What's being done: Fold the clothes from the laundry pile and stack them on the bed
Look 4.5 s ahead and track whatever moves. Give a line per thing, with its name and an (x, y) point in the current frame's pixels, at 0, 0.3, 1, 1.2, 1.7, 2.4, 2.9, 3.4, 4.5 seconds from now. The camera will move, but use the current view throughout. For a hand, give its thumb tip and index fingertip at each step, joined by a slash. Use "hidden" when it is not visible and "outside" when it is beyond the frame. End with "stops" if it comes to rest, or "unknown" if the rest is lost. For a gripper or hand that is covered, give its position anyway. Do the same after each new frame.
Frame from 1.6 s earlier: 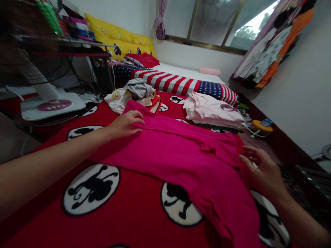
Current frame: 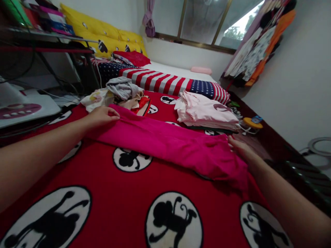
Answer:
bright pink shirt: (168, 143) (173, 146) (169, 143) (172, 145) (167, 144) (162, 141) (167, 145) (167, 146) (185, 151)
left hand: (119, 117)/(118, 118) (131, 121)/(132, 115) (147, 149)/(152, 151) (142, 147)/(148, 151) (183, 156)/(187, 152) (200, 160)/(201, 146) (133, 145)/(134, 140) (119, 140)/(120, 140) (168, 102)/(165, 101)

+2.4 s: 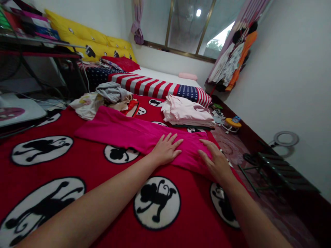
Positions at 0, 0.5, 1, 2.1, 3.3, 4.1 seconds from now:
bright pink shirt: (150, 138) (151, 140) (152, 141) (168, 142) (184, 147) (184, 147)
left hand: (182, 151)/(183, 140) (123, 140)/(124, 137) (110, 138)/(111, 138) (152, 104)/(150, 103) (162, 148)/(164, 140) (161, 150)/(161, 149)
right hand: (200, 153)/(199, 143) (180, 158)/(182, 152) (178, 161)/(177, 161) (204, 148)/(204, 142) (210, 164)/(205, 157) (218, 165)/(217, 165)

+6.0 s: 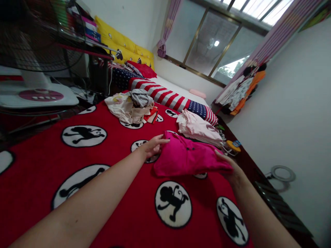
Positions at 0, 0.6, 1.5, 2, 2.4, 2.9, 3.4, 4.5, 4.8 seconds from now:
bright pink shirt: (189, 157) (195, 158) (211, 108) (204, 125) stops
brown checkered jacket with red sleeves: (145, 114) (145, 114) (145, 114) (145, 114) (145, 114) (145, 114) (144, 113) (159, 149) (156, 142)
light grey garment: (141, 98) (141, 98) (141, 98) (141, 98) (141, 98) (141, 98) (141, 98) (142, 135) (138, 129)
left hand: (168, 140)/(171, 136) (169, 147)/(170, 135) (166, 133)/(167, 135) (167, 138)/(166, 136) (169, 139)/(169, 136) (144, 123)/(142, 117) (145, 121)/(146, 123) (151, 146)/(153, 127) (142, 111)/(138, 103)
right hand: (212, 151)/(211, 150) (218, 161)/(219, 151) (226, 103)/(229, 97) (189, 141)/(192, 138) (172, 147)/(174, 143) (167, 149)/(167, 146) (166, 149)/(166, 147) (159, 153)/(168, 140) (162, 156)/(159, 147)

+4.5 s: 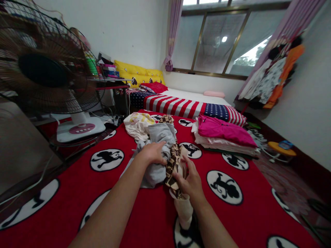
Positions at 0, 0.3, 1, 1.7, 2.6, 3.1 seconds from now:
brown checkered jacket with red sleeves: (174, 165) (171, 158) (171, 153) (166, 153) (175, 199) (197, 165)
light grey garment: (155, 153) (151, 147) (140, 135) (138, 131) stops
left hand: (165, 164)/(165, 143) (151, 129)/(147, 122) (155, 138)/(153, 147) (156, 142)/(157, 136) (172, 159)/(172, 151) (152, 135)/(153, 133)
right hand: (174, 172)/(182, 155) (178, 174)/(174, 164) (181, 170)/(176, 166) (170, 177)/(167, 168) (199, 179)/(191, 178) unknown

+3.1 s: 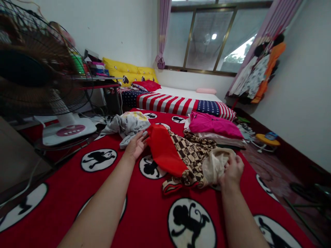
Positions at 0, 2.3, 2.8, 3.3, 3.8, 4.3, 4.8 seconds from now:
brown checkered jacket with red sleeves: (189, 158) (183, 184) (180, 188) (178, 176) (180, 179) (169, 174) (169, 169)
left hand: (144, 132)/(146, 131) (158, 144)/(157, 138) (161, 162)/(159, 159) unknown

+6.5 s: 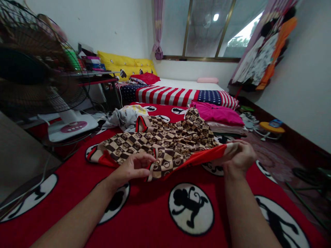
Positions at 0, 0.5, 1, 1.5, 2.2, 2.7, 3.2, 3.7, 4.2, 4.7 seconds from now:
brown checkered jacket with red sleeves: (168, 146) (166, 147) (163, 146) (169, 160) (166, 159) (166, 161) (164, 154) stops
left hand: (151, 173)/(155, 161) (155, 175)/(159, 171) (155, 180)/(160, 165) (134, 209)/(152, 197) (154, 131)/(152, 130) (153, 124)/(150, 122) (148, 115)/(144, 107) (127, 156)/(121, 161) (122, 172)/(123, 158) (117, 166)/(112, 165)

